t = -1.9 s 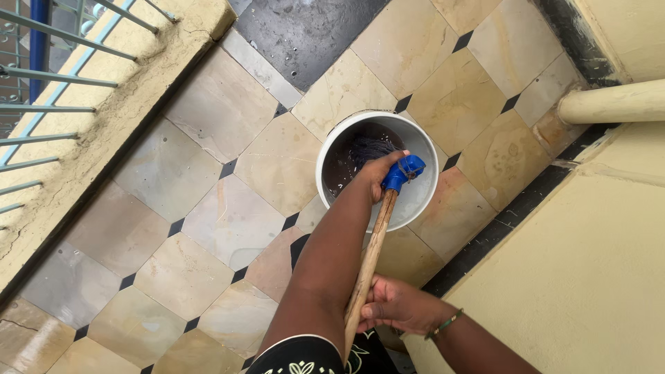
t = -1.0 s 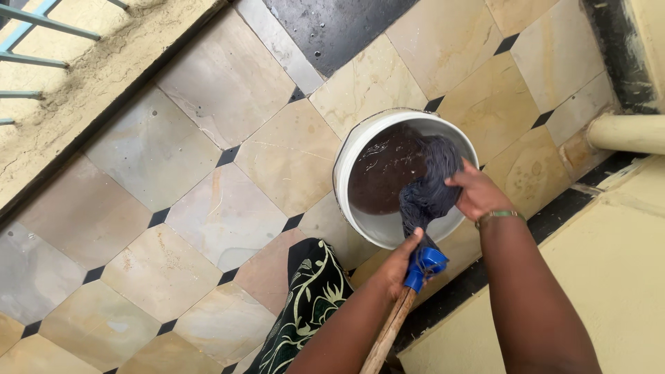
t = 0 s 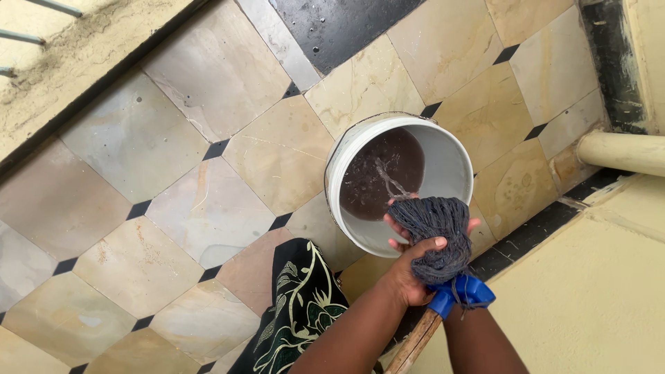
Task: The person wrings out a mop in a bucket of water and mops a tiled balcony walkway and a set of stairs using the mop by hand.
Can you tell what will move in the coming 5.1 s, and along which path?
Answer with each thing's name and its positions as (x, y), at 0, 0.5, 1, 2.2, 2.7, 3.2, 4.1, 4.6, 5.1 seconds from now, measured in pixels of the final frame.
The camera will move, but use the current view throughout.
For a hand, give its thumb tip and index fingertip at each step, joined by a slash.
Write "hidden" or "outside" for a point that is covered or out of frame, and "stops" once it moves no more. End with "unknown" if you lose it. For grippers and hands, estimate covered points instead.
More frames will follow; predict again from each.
string mop with wooden handle: (447, 293) (435, 277) (458, 285) (442, 273) (437, 271) (437, 264) outside hidden hidden
left hand: (437, 238)/(457, 232) (436, 244)/(392, 205) (466, 239)/(457, 230) (454, 235)/(424, 213) (445, 224)/(420, 214) (436, 225)/(418, 215) outside unknown
right hand: (469, 217)/(419, 199) (414, 188)/(425, 171) (440, 183)/(424, 184) (402, 205)/(395, 197) (403, 192)/(398, 183) (412, 183)/(403, 191) (536, 267)/(489, 251) unknown

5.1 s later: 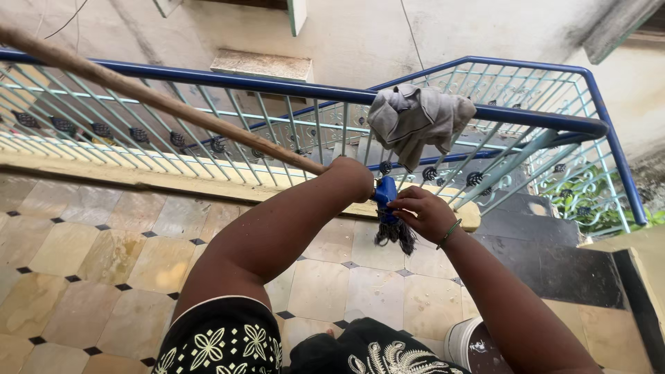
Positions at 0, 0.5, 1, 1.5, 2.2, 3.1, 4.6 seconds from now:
string mop with wooden handle: (291, 158) (275, 130) (286, 140) (299, 125) (307, 127) (320, 144) (342, 133)
left hand: (358, 196)/(356, 188) (336, 168)/(330, 158) (338, 186)/(333, 181) (346, 190)/(342, 180) (320, 179)/(325, 178) (325, 199)/(329, 190) (319, 206)/(310, 199)
right hand: (397, 214)/(389, 203) (383, 197)/(381, 194) (370, 195)/(367, 181) (355, 192)/(355, 183) (381, 171)/(374, 169) (309, 96)/(292, 64) (359, 87)/(354, 57)

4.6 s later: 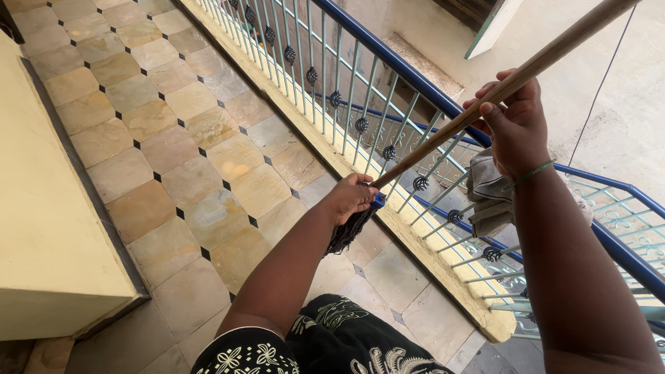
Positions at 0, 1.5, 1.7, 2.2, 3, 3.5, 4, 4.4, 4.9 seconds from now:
string mop with wooden handle: (436, 140) (349, 121) (306, 80) (282, 54) (222, 66) (183, 58) (149, 147) (77, 206) (198, 135)
left hand: (372, 190)/(370, 180) (257, 178)/(253, 172) (226, 161)/(223, 155) (187, 107)/(185, 99) (216, 25)/(203, 24) (157, 63)/(137, 71) (137, 143)/(116, 150) (49, 193)/(30, 210) (147, 126)/(144, 134)
right hand: (481, 105)/(497, 76) (361, 34)/(371, 34) (329, 5)/outside (313, 25)/(319, 23) (234, 115)/(232, 112) (201, 86)/(198, 80) (175, 173)/(170, 170) (114, 231)/(109, 232) (228, 150)/(226, 149)

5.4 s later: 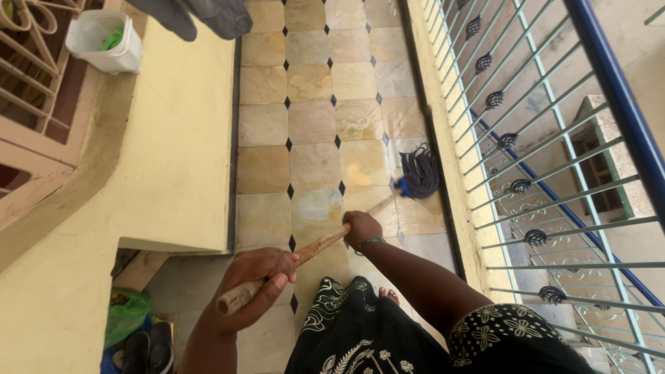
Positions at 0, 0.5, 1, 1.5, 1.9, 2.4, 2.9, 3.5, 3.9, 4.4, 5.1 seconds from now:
string mop with wooden handle: (335, 236) (194, 317) (353, 284) (410, 345) outside outside outside outside outside outside outside
left hand: (288, 278)/(282, 284) outside outside outside outside outside outside outside outside outside outside
right hand: (345, 231)/(346, 226) (208, 300)/(205, 296) (355, 264)/(350, 261) (405, 317)/(399, 316) (276, 358)/(269, 359) outside (396, 370)/(390, 363) outside outside outside outside

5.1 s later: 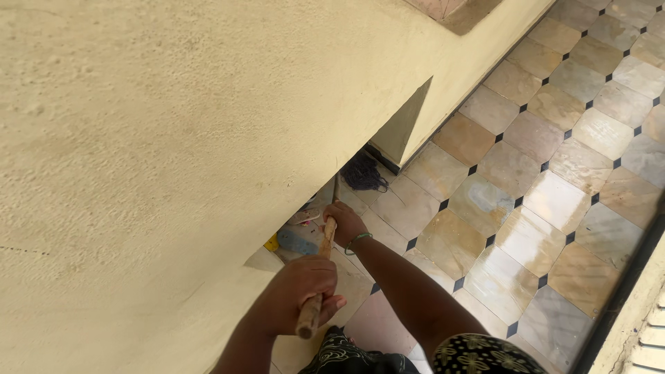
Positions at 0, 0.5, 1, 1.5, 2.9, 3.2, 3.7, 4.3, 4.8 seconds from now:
string mop with wooden handle: (329, 229) (315, 243) outside outside outside outside outside outside outside
left hand: (345, 304)/(317, 298) (312, 314)/(293, 318) outside outside outside outside outside outside outside
right hand: (320, 233)/(328, 222) (310, 236)/(318, 233) (383, 344)/(398, 337) (340, 360)/(354, 348) outside outside outside outside outside/(404, 371)

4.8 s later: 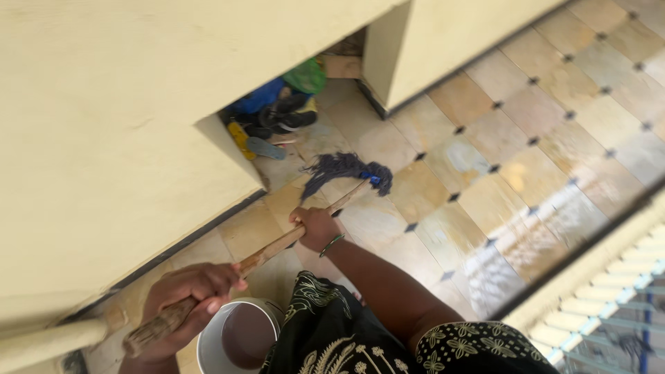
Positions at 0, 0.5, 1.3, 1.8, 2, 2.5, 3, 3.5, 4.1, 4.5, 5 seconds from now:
string mop with wooden handle: (292, 236) (433, 275) (230, 298) (378, 354) (389, 364) outside (62, 366) outside outside outside outside
left hand: (222, 302)/(211, 309) (384, 285)/(395, 280) (127, 365)/(129, 372) outside outside outside outside outside outside outside outside
right hand: (300, 229)/(293, 220) (430, 265)/(434, 260) (247, 277)/(243, 269) (383, 322)/(384, 317) (389, 333)/(391, 329) (306, 328)/(305, 321) (106, 330)/(105, 321) outside (142, 350)/(139, 342) (40, 362)/(28, 347) outside

